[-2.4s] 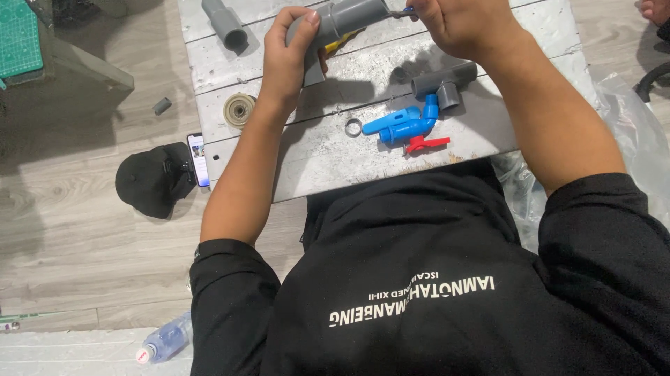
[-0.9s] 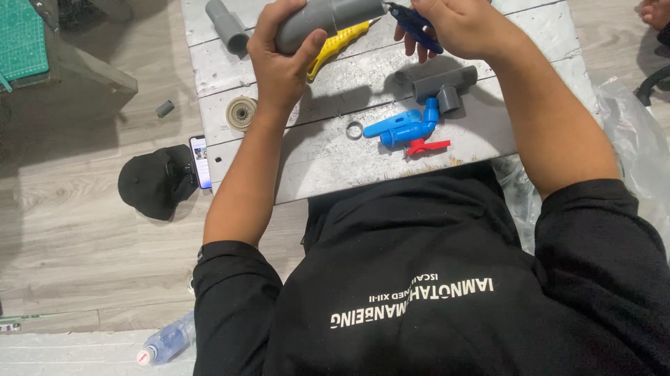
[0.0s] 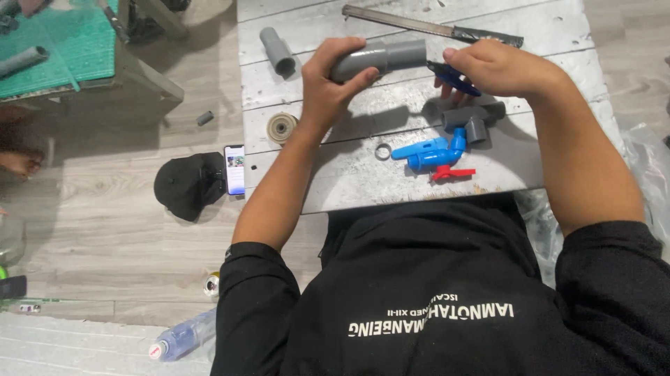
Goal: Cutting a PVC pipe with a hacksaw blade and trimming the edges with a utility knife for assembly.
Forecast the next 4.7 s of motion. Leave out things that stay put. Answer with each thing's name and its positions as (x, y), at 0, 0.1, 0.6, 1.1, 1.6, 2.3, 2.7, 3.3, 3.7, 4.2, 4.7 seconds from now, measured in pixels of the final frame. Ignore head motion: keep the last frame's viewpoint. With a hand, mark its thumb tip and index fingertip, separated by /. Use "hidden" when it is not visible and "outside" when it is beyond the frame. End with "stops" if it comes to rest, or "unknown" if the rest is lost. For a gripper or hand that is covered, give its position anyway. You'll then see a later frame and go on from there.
blue-handled cutting pliers: (450, 76) (452, 77) (453, 76) (453, 77) (445, 75) (440, 64) (442, 59) (444, 58) (445, 54) stops
left hand: (378, 74)/(365, 44) (379, 75)/(366, 45) (379, 75)/(369, 46) (381, 77)/(368, 46) (380, 73)/(367, 46) (369, 64)/(355, 39) (364, 60)/(353, 39) (363, 60)/(356, 40) (365, 57)/(363, 40) (370, 63)/(370, 44) (388, 87)/(369, 46)
right hand: (447, 55)/(445, 88) (448, 56)/(447, 90) (448, 56)/(448, 87) (448, 56)/(449, 92) (444, 53)/(449, 89) (447, 44)/(452, 83) (452, 39)/(456, 81) (456, 40)/(455, 78) (457, 35)/(455, 74) (459, 33)/(456, 73) (462, 40)/(457, 73)

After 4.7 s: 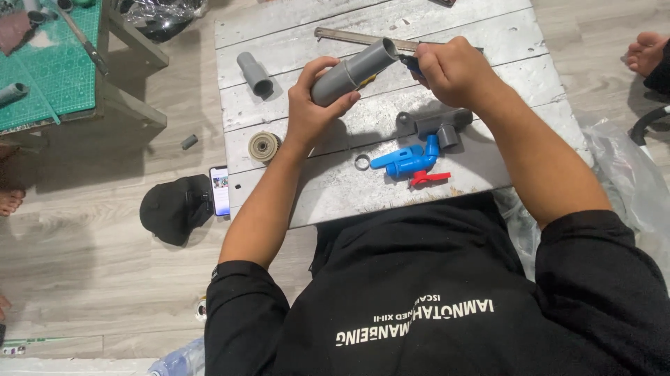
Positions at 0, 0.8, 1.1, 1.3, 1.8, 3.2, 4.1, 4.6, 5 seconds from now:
gray PVC pipe with elbow fitting: (350, 73) (353, 79) (357, 83) (361, 84) (358, 80) (360, 83) (365, 88) stops
blue-handled cutting pliers: (414, 65) (411, 68) (413, 76) (416, 78) (415, 74) (427, 88) (428, 91) stops
left hand: (359, 101)/(338, 65) (354, 101)/(340, 68) (354, 100)/(348, 74) (357, 100)/(353, 76) (359, 101)/(346, 72) (361, 103)/(349, 70) (363, 109)/(355, 76) stops
right hand: (423, 54)/(423, 84) (416, 57)/(418, 80) (419, 66)/(420, 86) (423, 70)/(424, 89) (424, 64)/(432, 95) (423, 62)/(424, 103) (421, 71)/(429, 107) stops

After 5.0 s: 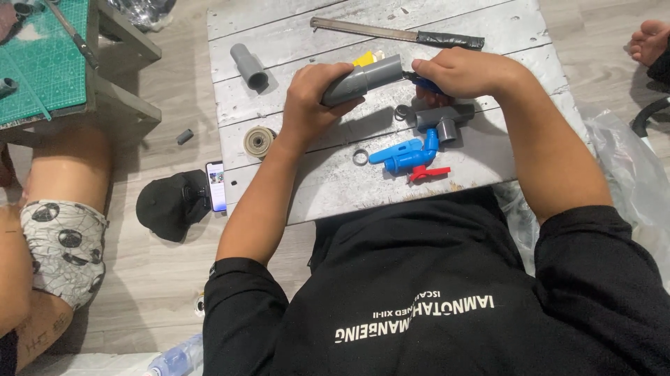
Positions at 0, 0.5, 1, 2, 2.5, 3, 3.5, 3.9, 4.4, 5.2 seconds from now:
gray PVC pipe with elbow fitting: (360, 80) (361, 81) (360, 78) (355, 70) (353, 72) (352, 74) (352, 72) (359, 74) (358, 74) (333, 58)
blue-handled cutting pliers: (424, 82) (423, 83) (421, 78) (415, 63) (414, 64) (413, 65) (412, 64) (415, 65) (415, 66) (429, 47)
left hand: (360, 101)/(352, 68) (359, 102)/(352, 69) (359, 100)/(352, 66) (356, 94)/(343, 57) (356, 95)/(340, 59) (355, 96)/(340, 59) (356, 96)/(340, 62) (356, 93)/(349, 65) (355, 92)/(346, 67) (342, 78)/(325, 52)
right hand: (417, 62)/(428, 100) (415, 63)/(428, 100) (418, 59)/(432, 97) (417, 47)/(422, 75) (415, 46)/(423, 77) (417, 48)/(431, 77) (415, 50)/(421, 73) (415, 49)/(425, 77) (416, 46)/(426, 81) (431, 63)/(427, 41)

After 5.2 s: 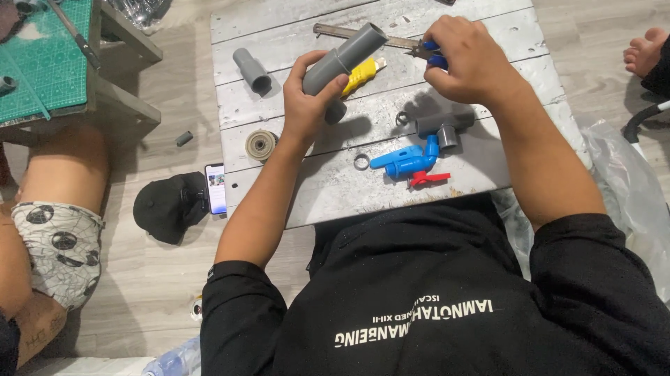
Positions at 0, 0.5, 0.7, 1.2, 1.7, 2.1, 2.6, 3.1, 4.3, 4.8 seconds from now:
gray PVC pipe with elbow fitting: (337, 63) (348, 68) (351, 69) (352, 72) (353, 74) (352, 74) (356, 78) stops
blue-handled cutting pliers: (431, 53) (430, 59) (430, 57) (426, 59) (429, 58) (429, 59) (431, 63) (431, 63) (429, 62) (427, 69)
left hand: (346, 82)/(330, 56) (351, 84)/(345, 65) (353, 87)/(347, 65) (357, 89)/(349, 68) (359, 92)/(349, 70) (360, 92)/(349, 72) (358, 92)/(355, 80) (357, 89)/(352, 82) stops
right hand: (433, 69)/(430, 47) (431, 71)/(419, 46) (429, 68)/(416, 43) (420, 67)/(412, 34) (421, 61)/(416, 39) (427, 58)/(420, 49) (425, 59)/(418, 49) (430, 62)/(419, 43) (427, 64)/(412, 37) (424, 66)/(416, 52)

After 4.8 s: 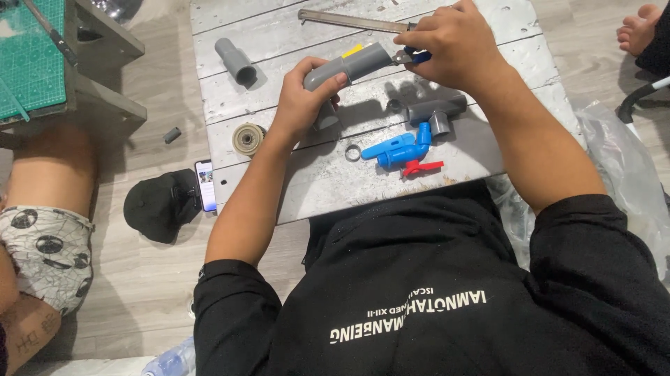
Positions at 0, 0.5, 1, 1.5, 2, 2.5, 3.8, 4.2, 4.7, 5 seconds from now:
gray PVC pipe with elbow fitting: (341, 69) (339, 66) (340, 68) (337, 65) (333, 62) (329, 59) (330, 64) stops
blue-handled cutting pliers: (415, 55) (414, 56) (413, 56) (411, 55) (410, 50) (406, 42) (402, 43) (403, 54) stops
left hand: (343, 80)/(335, 75) (340, 77)/(331, 69) (345, 81)/(334, 69) (340, 77)/(333, 68) (335, 72)/(329, 66) (331, 69)/(326, 62) (328, 69)/(328, 68) stops
right hand: (412, 53)/(403, 38) (411, 50)/(404, 45) (405, 52)/(399, 41) (400, 64)/(396, 38) (402, 59)/(389, 26) (387, 62)/(399, 31) (393, 43)/(394, 27) (398, 47)/(401, 38) (397, 41)/(406, 46) (400, 36)/(414, 49)

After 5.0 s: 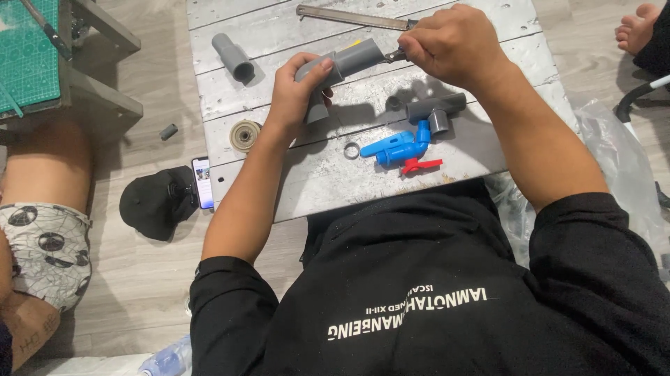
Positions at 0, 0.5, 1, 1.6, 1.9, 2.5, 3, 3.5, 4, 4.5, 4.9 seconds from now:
blue-handled cutting pliers: (403, 54) (405, 50) (394, 59) (403, 39) (405, 40) (405, 41) (413, 55) stops
left hand: (328, 65)/(329, 69) (327, 63)/(326, 66) (340, 75)/(328, 59) (316, 59)/(326, 60) (323, 64)/(332, 66) (327, 66)/(328, 70) stops
right hand: (402, 32)/(415, 46) (406, 27)/(422, 48) (399, 37)/(414, 59) (404, 26)/(398, 25) (405, 26)/(399, 24) (396, 43)/(396, 28) (390, 85)/(399, 39) (400, 52)/(408, 47) (401, 53)/(407, 50) (400, 48)/(401, 38) (401, 56)/(393, 29)

